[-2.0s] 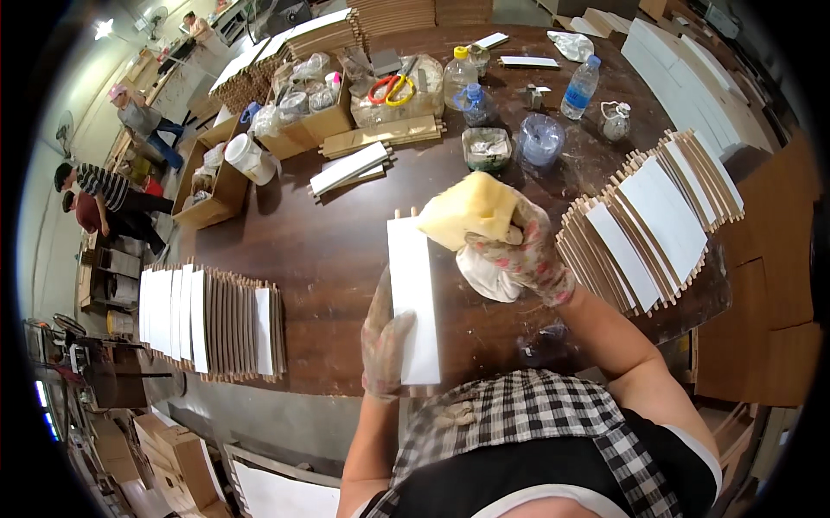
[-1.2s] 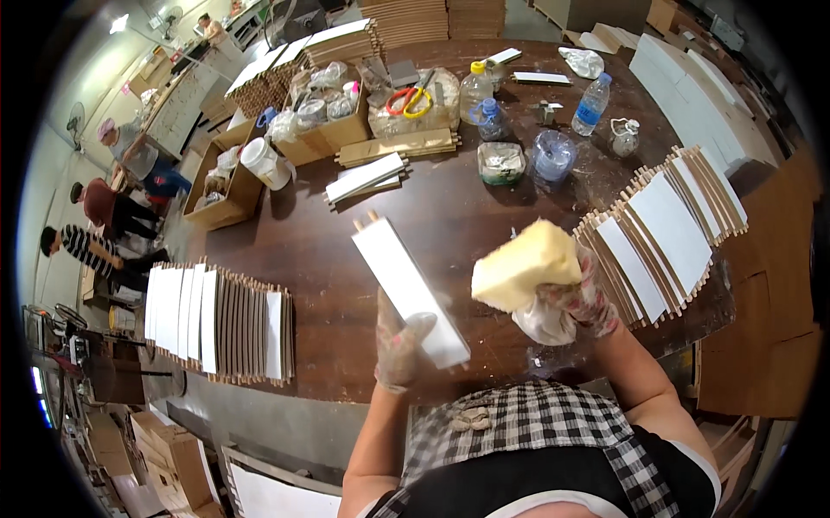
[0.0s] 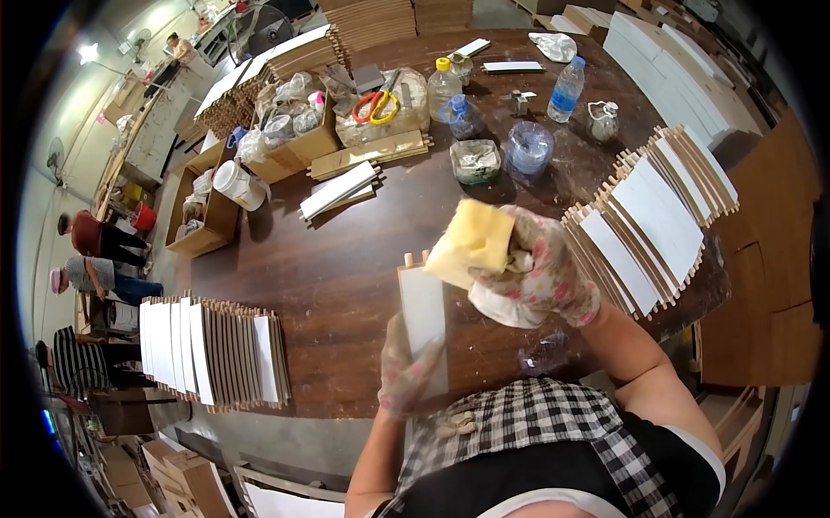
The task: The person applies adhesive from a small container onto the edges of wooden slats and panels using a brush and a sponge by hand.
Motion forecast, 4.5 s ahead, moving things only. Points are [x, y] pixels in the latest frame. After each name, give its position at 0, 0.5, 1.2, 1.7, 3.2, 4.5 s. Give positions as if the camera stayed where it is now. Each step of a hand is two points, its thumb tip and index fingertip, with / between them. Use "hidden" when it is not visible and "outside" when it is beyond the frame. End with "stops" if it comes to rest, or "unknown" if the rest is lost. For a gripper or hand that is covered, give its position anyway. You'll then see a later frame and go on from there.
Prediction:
yellow sponge: [469, 242] [495, 217] [423, 154] [454, 271] [475, 287] [558, 347]
white cloth wad: [506, 304] [515, 281] [435, 241] [471, 342] [500, 337] [569, 386]
white slat with dowels: [424, 330] [417, 336] [419, 336] [368, 321] [267, 350] [262, 360]
left hand: [441, 338]/[422, 310] [434, 342]/[415, 309] [403, 326]/[423, 304] [344, 319]/[361, 293] [277, 357]/[259, 340] [590, 266]/[591, 239]
right hand: [476, 273]/[478, 231] [496, 235]/[500, 198] [414, 199]/[433, 128] [467, 309]/[466, 259] [486, 299]/[479, 273] [562, 361]/[572, 330]

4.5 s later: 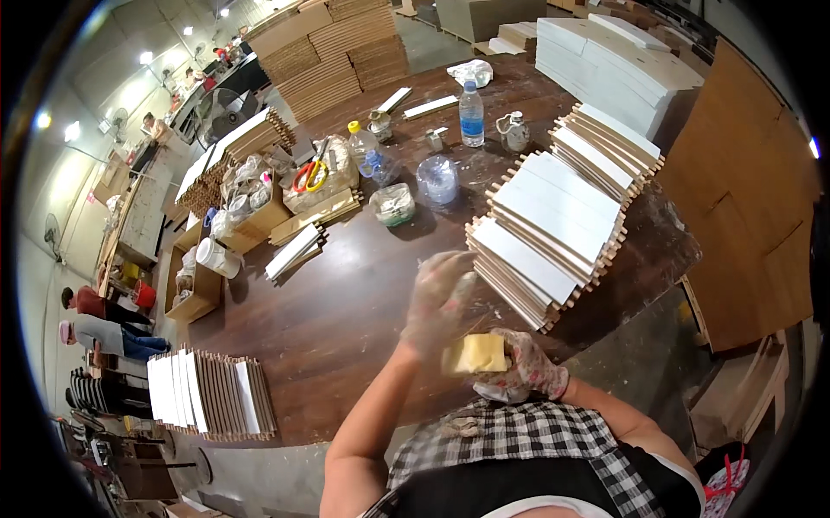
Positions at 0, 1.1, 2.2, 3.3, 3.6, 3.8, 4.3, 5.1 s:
yellow sponge: [479, 354] [465, 334] [378, 375] [338, 354] [363, 373] [381, 405] [314, 346] [331, 388]
white cloth wad: [499, 388] [492, 369] [409, 399] [381, 385] [404, 401] [418, 416] [347, 391] [401, 350]
white slat with dowels: [523, 259] [369, 295] [337, 380] [333, 390] [322, 382] [322, 381] [344, 377] [344, 343]
left hand: [466, 271]/[464, 248] [351, 286]/[351, 277] [320, 372]/[306, 348] [315, 382]/[298, 358] [297, 378]/[290, 355] [296, 377]/[288, 356] [313, 369]/[328, 347] [317, 343]/[342, 326]
right hand: [485, 365]/[490, 335] [470, 351]/[466, 328] [393, 397]/[367, 358] [355, 388]/[333, 351] [381, 403]/[351, 368] [406, 424]/[362, 396] [328, 378]/[304, 337] [343, 414]/[312, 365]

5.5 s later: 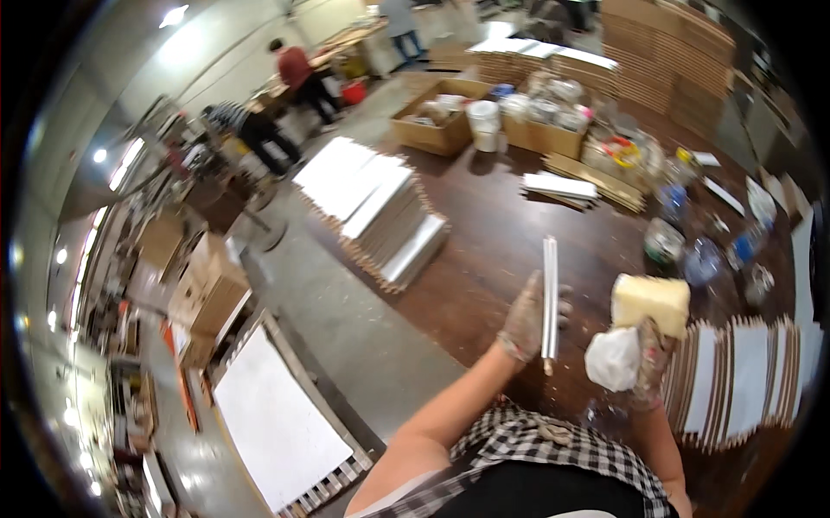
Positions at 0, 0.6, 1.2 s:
white cloth wad: [613, 359] [622, 366] [621, 374]
white slat with dowels: [550, 299] [531, 301] [545, 341]
left hand: [540, 276]/[562, 282] [542, 317]/[536, 284] [523, 346]/[531, 330]

